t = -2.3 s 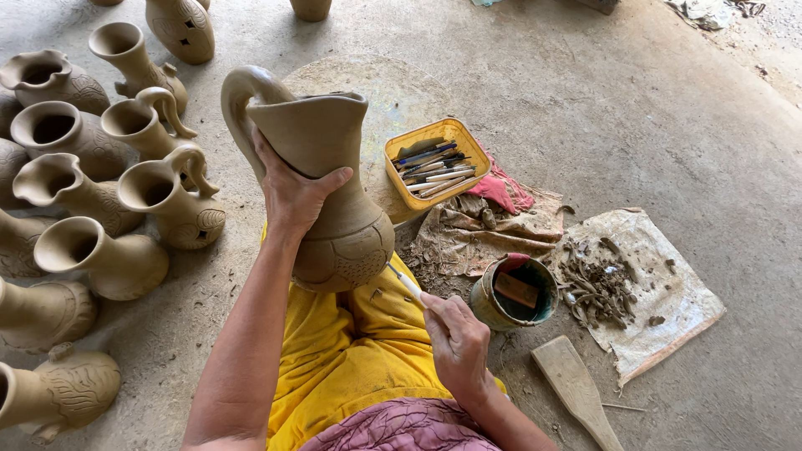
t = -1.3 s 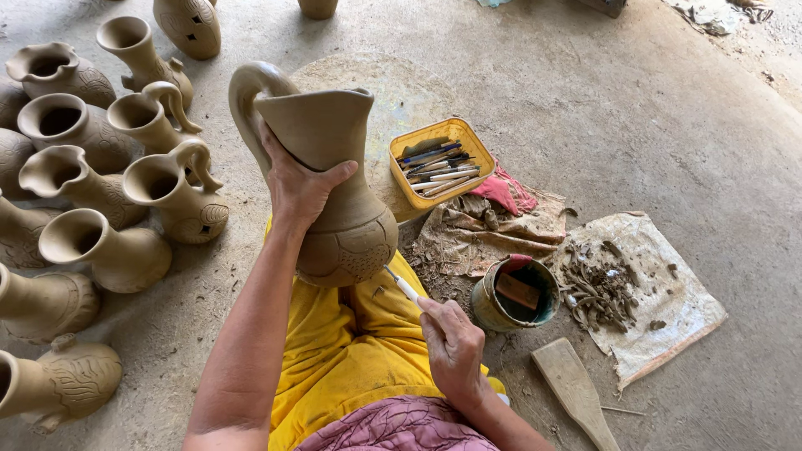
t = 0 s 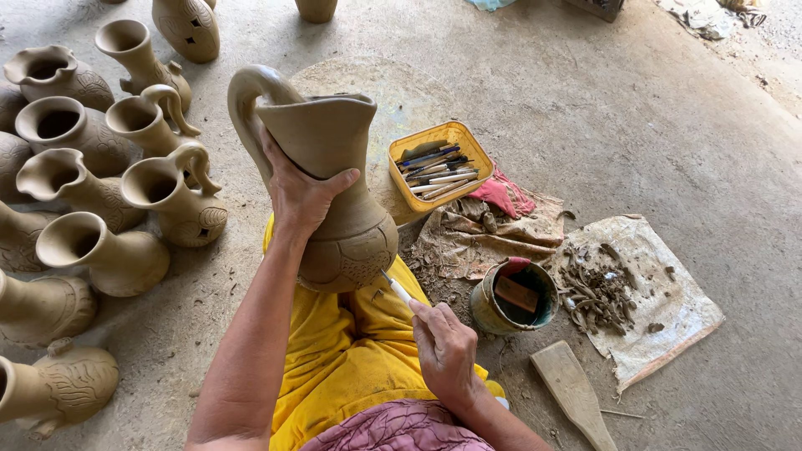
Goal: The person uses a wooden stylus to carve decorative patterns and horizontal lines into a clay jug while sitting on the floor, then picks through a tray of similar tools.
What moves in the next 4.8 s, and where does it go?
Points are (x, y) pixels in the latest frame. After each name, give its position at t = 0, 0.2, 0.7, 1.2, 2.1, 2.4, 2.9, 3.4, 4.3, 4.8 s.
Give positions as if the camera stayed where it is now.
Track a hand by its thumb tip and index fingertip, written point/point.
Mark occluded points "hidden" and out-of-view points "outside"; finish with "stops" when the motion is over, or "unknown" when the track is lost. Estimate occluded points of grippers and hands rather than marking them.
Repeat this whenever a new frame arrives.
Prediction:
clay jug with handle: (327, 189) (328, 192) (330, 189) (332, 192) (323, 188) (323, 193) (330, 203) (339, 182) (329, 183) (309, 186)
white-handled carving stylus: (401, 292) (403, 295) (402, 289) (406, 293) (445, 230) (402, 191) (387, 203) (425, 199) (455, 266) (479, 205)
left hand: (357, 174)/(259, 118) (357, 176)/(260, 116) (360, 180)/(262, 122) (361, 181)/(261, 124) (354, 181)/(252, 125) (353, 198)/(251, 139) (386, 224)/(264, 169) (367, 225)/(275, 140) (357, 196)/(265, 135) (345, 209)/(254, 160)
right hand: (416, 316)/(415, 297) (419, 320)/(417, 301) (416, 315)/(414, 296) (422, 315)/(422, 297) (451, 256)/(440, 245) (408, 209)/(398, 198) (391, 216)/(385, 202) (413, 227)/(417, 205) (435, 300)/(440, 271) (498, 219)/(496, 212)

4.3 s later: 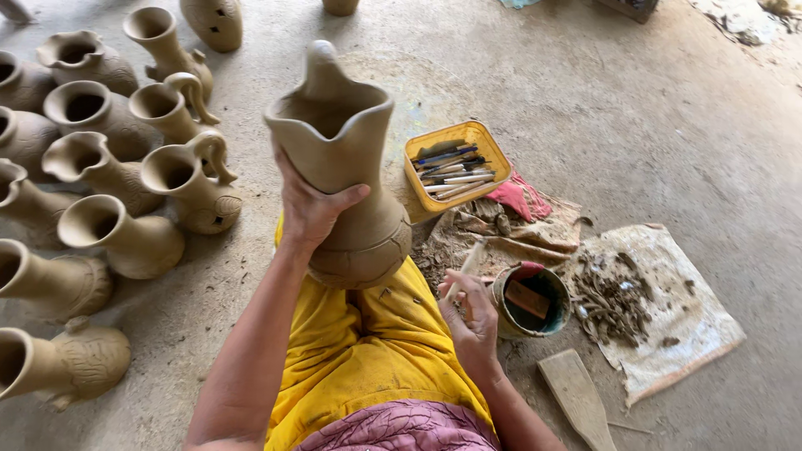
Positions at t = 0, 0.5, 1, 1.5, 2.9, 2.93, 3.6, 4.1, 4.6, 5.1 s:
clay jug with handle: (341, 178) (320, 180) (331, 169) stops
white-handled carving stylus: (466, 268) (495, 204) (460, 168) (430, 173) (430, 173) (430, 173) (430, 173) (430, 173) hidden hidden
left hand: (368, 193)/(277, 125) (356, 206)/(265, 151) (368, 213)/(280, 158) (374, 213)/(287, 151) (374, 205)/(288, 151) (373, 205)/(288, 152) (375, 206)/(290, 152) (376, 206)/(292, 153) (372, 210)/(293, 160) (371, 214)/(295, 161)
right hand: (444, 301)/(450, 273) (514, 219)/(512, 211) (462, 171)/(457, 171) (490, 187)/(494, 177) (453, 196)/(460, 167) (452, 194)/(458, 164) (460, 163)/(456, 158) (464, 194)/(457, 184) (463, 153)/(459, 152) (458, 149)/(454, 147)

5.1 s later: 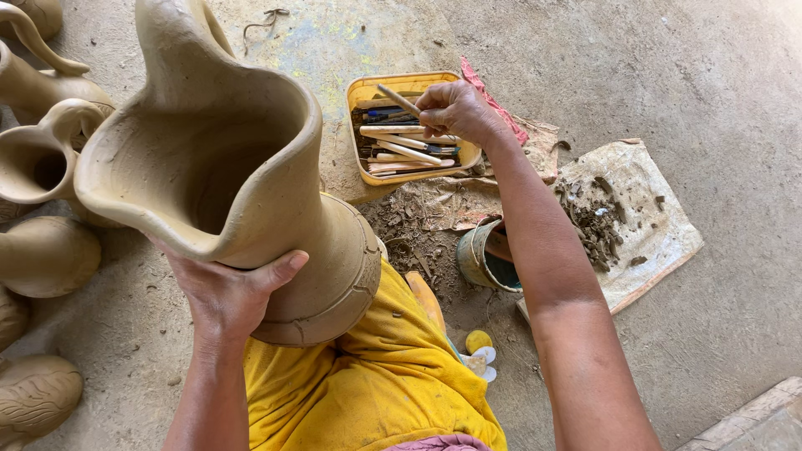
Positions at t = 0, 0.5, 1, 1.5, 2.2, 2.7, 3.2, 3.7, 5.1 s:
clay jug with handle: (238, 198) (240, 198) (236, 202) (289, 175) (237, 189) (250, 237) (250, 232) stops
yellow plastic tool tray: (412, 128) (412, 128) (416, 130) (554, 296) (447, 349) (390, 361) (394, 362) (402, 362) (402, 362)
slim wooden stick tool: (402, 103) (415, 92) (356, 358) stops
wooden-handled wire loop tool: (409, 153) (409, 153) (409, 153) (409, 153) (409, 153) (409, 153) (409, 153) (409, 153) (373, 377)
left hand: (307, 254)/(179, 195) (310, 254)/(175, 199) (309, 252)/(169, 198) (338, 210)/(169, 124) (260, 197)/(74, 122) (248, 203)/(143, 155) (258, 203)/(140, 149) (260, 206)/(125, 143) (258, 201)/(124, 133)
right hand: (420, 115)/(415, 112) (426, 107)/(426, 106) (474, 156)/(467, 128) (633, 324)/(623, 311) (529, 343)/(521, 342) (463, 340)/(470, 340) (447, 345)/(461, 305) (420, 378)/(415, 358) (414, 388)/(404, 370)

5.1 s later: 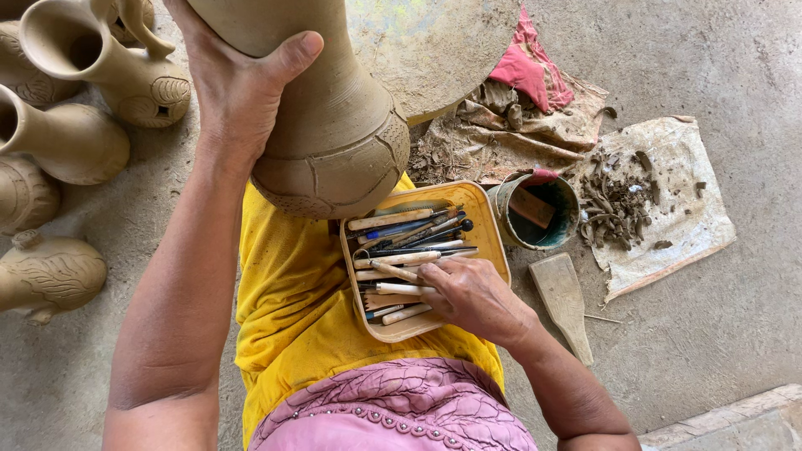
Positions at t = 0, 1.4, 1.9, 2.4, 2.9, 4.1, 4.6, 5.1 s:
clay jug with handle: (307, 88) (296, 51) (297, 65) (302, 83) stops
white-handled carving stylus: (403, 289) (440, 289) (433, 255) (438, 242) stops
flat notched wooden tool: hidden hidden hidden hidden (378, 305) (386, 275) (420, 260) (416, 278)
left hand: (320, 47)/outside (326, 54)/outside (317, 55)/outside (313, 71)/outside (311, 54)/outside (309, 61)/outside (298, 62)/outside (302, 56)/outside
right hand: (429, 296)/(422, 277) (441, 290)/(442, 277) (453, 272)/(450, 255) (380, 364)/(372, 346) (409, 312)/(405, 303) (416, 288)/(420, 282) (444, 280)/(445, 262) (434, 275)/(424, 252)

